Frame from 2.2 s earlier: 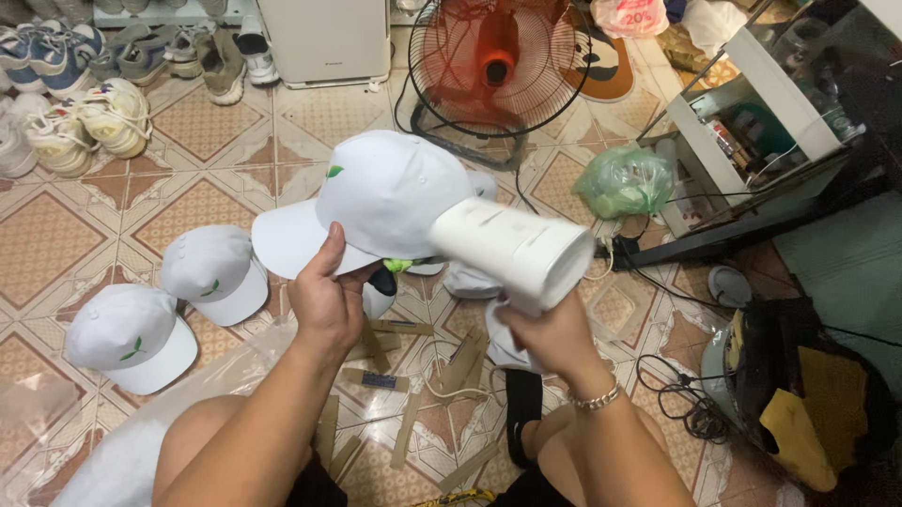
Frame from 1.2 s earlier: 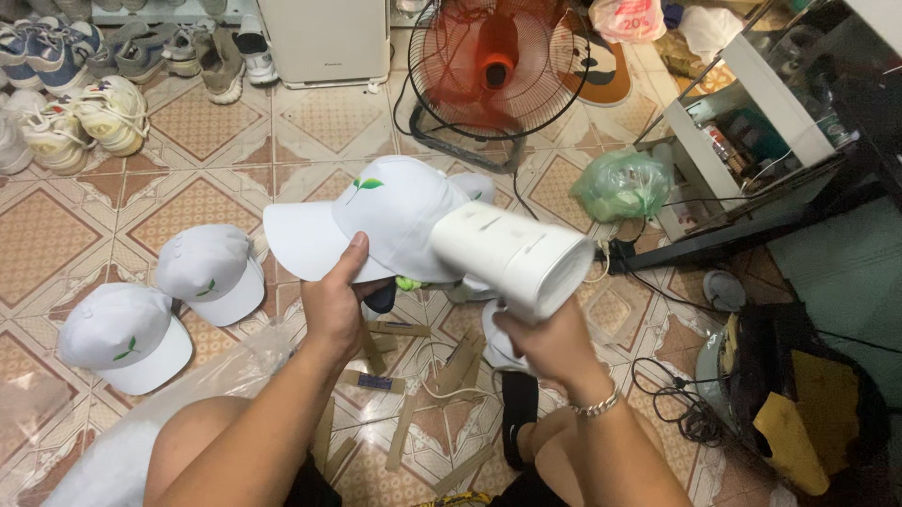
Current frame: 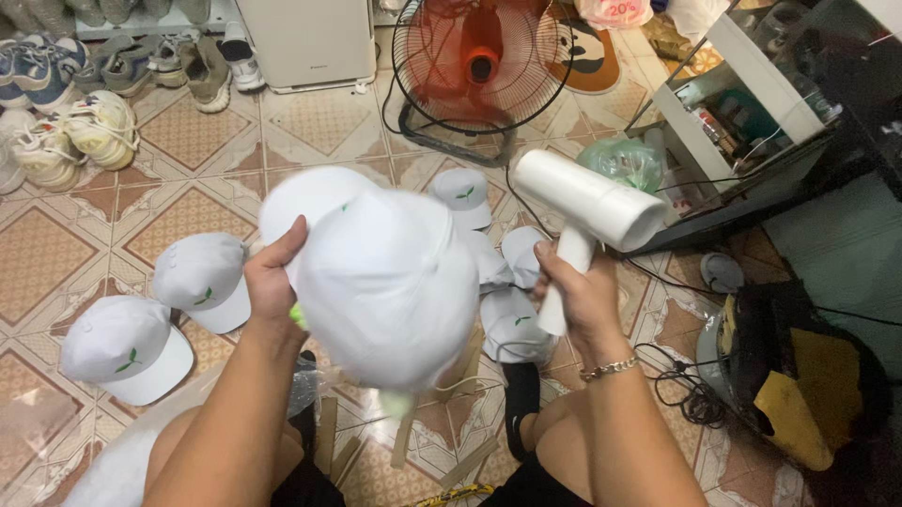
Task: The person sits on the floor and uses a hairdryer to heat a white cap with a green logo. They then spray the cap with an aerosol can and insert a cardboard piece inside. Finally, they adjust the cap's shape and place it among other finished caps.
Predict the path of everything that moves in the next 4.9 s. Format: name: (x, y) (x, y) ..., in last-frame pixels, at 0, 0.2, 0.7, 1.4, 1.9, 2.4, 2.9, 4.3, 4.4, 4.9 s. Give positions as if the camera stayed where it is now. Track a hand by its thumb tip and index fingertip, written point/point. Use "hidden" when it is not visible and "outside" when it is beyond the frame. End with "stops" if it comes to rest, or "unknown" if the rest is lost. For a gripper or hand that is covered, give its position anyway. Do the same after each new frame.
white cap with green sprout logo: (378, 275) (403, 295) (434, 269) (477, 227) (408, 213) (398, 207) stops
white handheld steamer shaped like a hairdryer: (586, 206) (553, 207) (564, 225) (622, 234) (603, 212) (519, 253) (532, 244) (515, 256) stops
green and pink plush toy: (395, 397) (409, 417) (436, 356) (450, 292) (409, 279) (392, 283) stops
left hand: (296, 220)/(335, 211) (333, 222)/(380, 220) (336, 229)/(404, 232) (424, 288)/(426, 228) (371, 270)/(374, 244) (353, 265)/(348, 262) (349, 267)/(354, 247) (350, 267)/(358, 239) stops
right hand: (537, 249)/(544, 249) (516, 252)/(507, 254) (513, 257)/(518, 250) (552, 240)/(565, 245) (540, 258)/(552, 250) (506, 308)/(514, 277) (513, 305)/(523, 285) (508, 313)/(516, 292) stops

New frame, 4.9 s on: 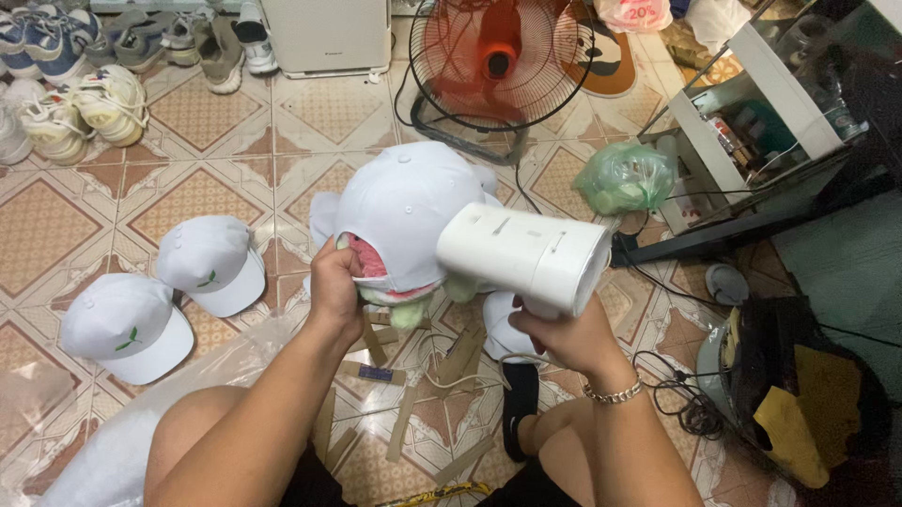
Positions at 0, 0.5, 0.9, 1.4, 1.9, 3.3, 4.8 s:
white cap with green sprout logo: (409, 213) (411, 214) (413, 215) (410, 215) (404, 209) (395, 205) (392, 202)
white handheld steamer shaped like a hairdryer: (524, 259) (535, 251) (529, 254) (528, 255) (527, 253) (511, 254) (493, 269)
left hand: (360, 267)/(368, 238) (363, 268)/(373, 236) (364, 269)/(369, 222) (367, 270)/(361, 220) (366, 271)/(348, 213) (371, 282)/(365, 237) (375, 283)/(359, 236)
right hand: (515, 318)/(523, 296) (514, 316)/(523, 294) (511, 316)/(520, 299) (510, 316)/(519, 293) (509, 318)/(515, 292) (496, 318)/(503, 295) (488, 323)/(497, 289)

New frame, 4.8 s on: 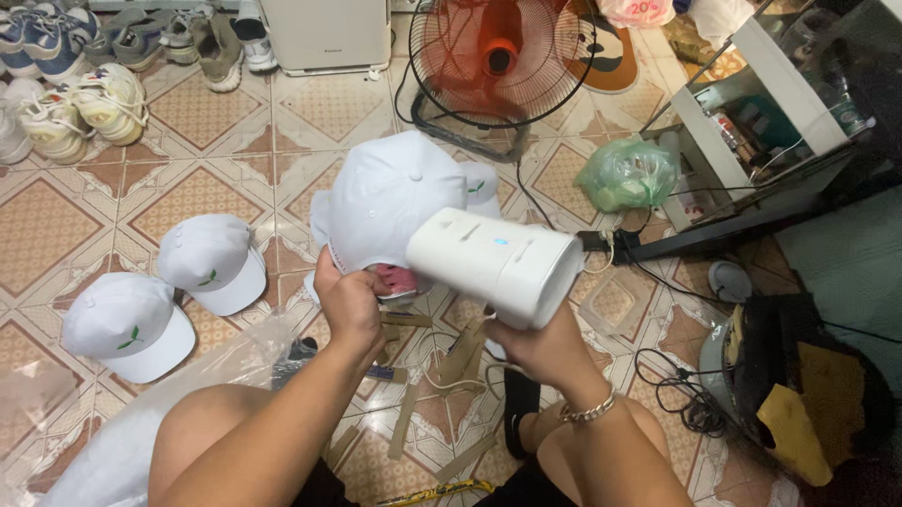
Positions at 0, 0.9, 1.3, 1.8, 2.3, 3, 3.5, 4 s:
white cap with green sprout logo: (395, 200) (401, 200) (403, 201) (405, 202) (405, 196) (419, 200) (403, 202) (413, 213)
white handheld steamer shaped like a hairdryer: (496, 266) (534, 242) (536, 245) (541, 245) (517, 265) (579, 235) (550, 257) (556, 258)
green and pink plush toy: (395, 282) (392, 277) (390, 280) (399, 288) (402, 289) (467, 273) (456, 277) (360, 282)
left hand: (377, 282)/(361, 234) (376, 279)/(369, 238) (368, 275)/(365, 238) (361, 276)/(366, 233) (358, 271)/(372, 246) (356, 229)/(379, 220) (336, 227)/(356, 214) (351, 267)/(366, 210)
right hand: (491, 320)/(500, 286) (511, 311)/(520, 291) (513, 315)/(524, 296) (514, 309)/(525, 291) (506, 324)/(515, 299) (536, 306)/(548, 286) (528, 313)/(537, 300) (526, 312)/(533, 310)

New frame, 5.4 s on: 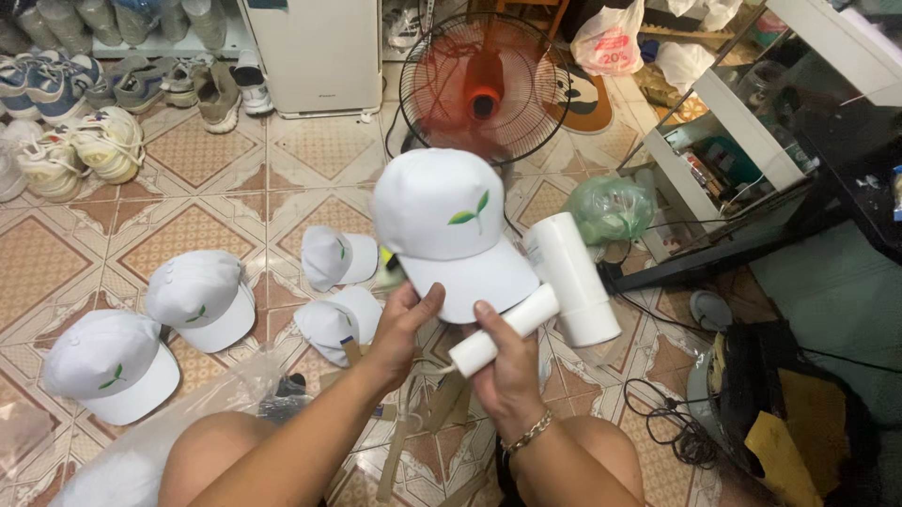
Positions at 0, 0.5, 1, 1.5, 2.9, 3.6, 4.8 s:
white cap with green sprout logo: (448, 228) (402, 225) (400, 238) (409, 255) (418, 263) (411, 266) (414, 270)
white handheld steamer shaped like a hairdryer: (567, 282) (553, 268) (534, 258) (559, 250) (546, 260) (538, 265) (542, 272)
green and pink plush toy: hidden hidden hidden (323, 235) (351, 222) (341, 226) (341, 236)
yellow and black fabric mitt: (390, 262) (375, 251) (358, 240) (342, 228) (368, 236) stops
left hand: (438, 289)/(451, 280) (353, 265)/(378, 230) (355, 279)/(378, 244) (381, 295)/(393, 268) (380, 322)/(396, 295) stops
right hand: (480, 305)/(492, 278) (499, 310)/(497, 308) (487, 313)/(499, 306) (518, 302)/(528, 294) (534, 324)/(540, 307) (533, 332)/(536, 315) (532, 330)/(537, 304)

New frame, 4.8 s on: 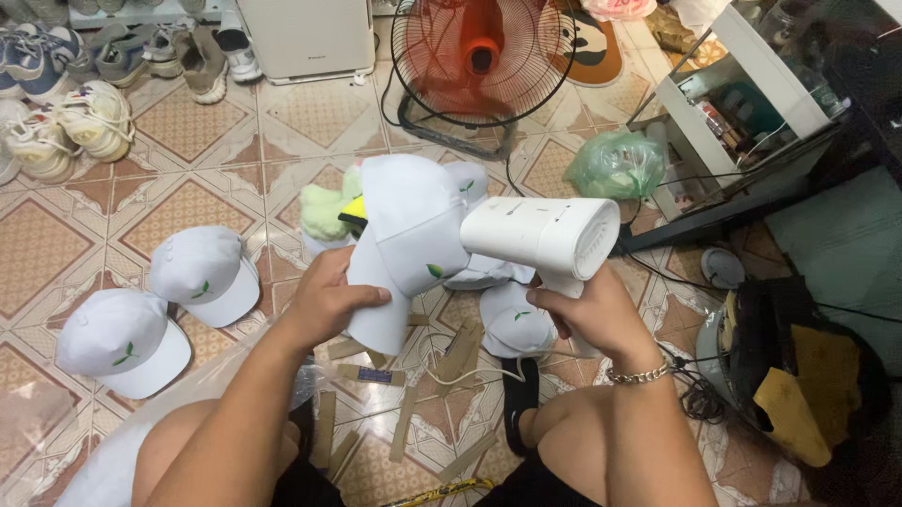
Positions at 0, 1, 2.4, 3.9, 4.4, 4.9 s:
white cap with green sprout logo: (407, 242) (409, 252) (389, 258) (395, 247) (383, 227) (375, 219)
white handheld steamer shaped like a hairdryer: (541, 239) (523, 245) (535, 240) (543, 230) (511, 245) (503, 241)
green and pink plush toy: (328, 210) (332, 227) (313, 222) (310, 226) (302, 230) (301, 232)
yellow and black fabric mitt: (354, 213) (360, 221) (328, 214) (322, 216) (309, 222) hidden
left hand: (379, 296)/(393, 268) (390, 299)/(398, 279) (339, 276)/(371, 247) (338, 266)/(369, 236) (338, 260)/(361, 226) (329, 260)/(351, 216)
right hand: (532, 299)/(537, 272) (513, 300)/(519, 270) (534, 311)/(534, 283) (531, 297)/(536, 274) (505, 307)/(510, 287) (486, 307)/(494, 291)

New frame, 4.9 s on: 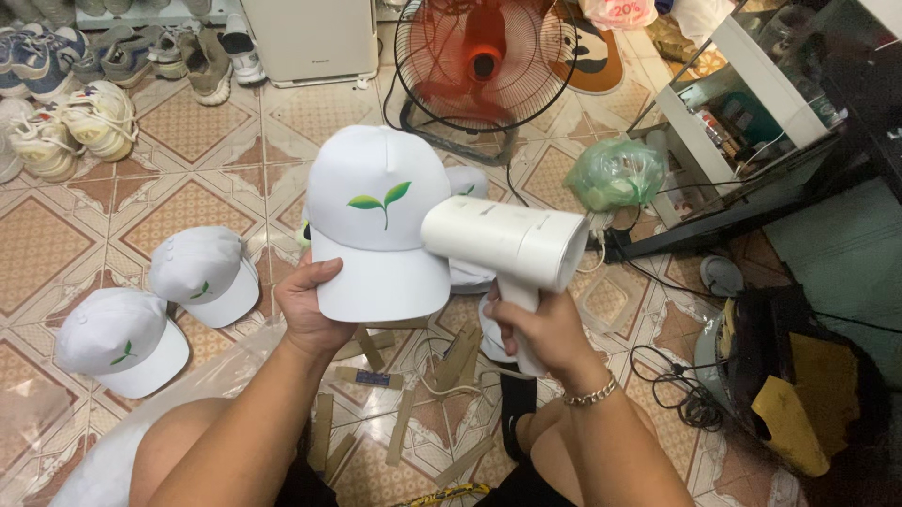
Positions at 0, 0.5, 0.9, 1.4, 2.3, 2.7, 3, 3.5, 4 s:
white cap with green sprout logo: (379, 223) (385, 227) (383, 223) (381, 223) (364, 225) (373, 242) (391, 251) (444, 257) (508, 267)
white handheld steamer shaped like a hairdryer: (506, 245) (531, 226) (509, 244) (510, 247) (514, 263) (435, 383) (443, 441) (440, 425) (440, 425)
green and pink plush toy: (305, 234) (303, 235) (302, 236) (295, 239) hidden hidden (427, 295) (366, 295) (515, 327)
yellow and black fabric mitt: hidden hidden hidden (308, 231) (384, 293) (393, 290) (406, 307) (446, 313) (482, 290)
left hand: (333, 263)/(355, 219) (341, 270)/(368, 227) (341, 266)/(361, 226) (349, 268)/(364, 233) (326, 255)/(342, 237) (328, 243)/(353, 239) (354, 253)/(378, 253) (405, 247)/(436, 261) (486, 339)/(510, 297)
right hand: (489, 310)/(496, 295) (502, 290)/(506, 282) (490, 310)/(495, 296) (491, 311)/(497, 299) (507, 295)/(513, 307) (449, 409)/(462, 400) (451, 483)/(459, 450) (478, 295)/(485, 282) (553, 258)/(554, 266)

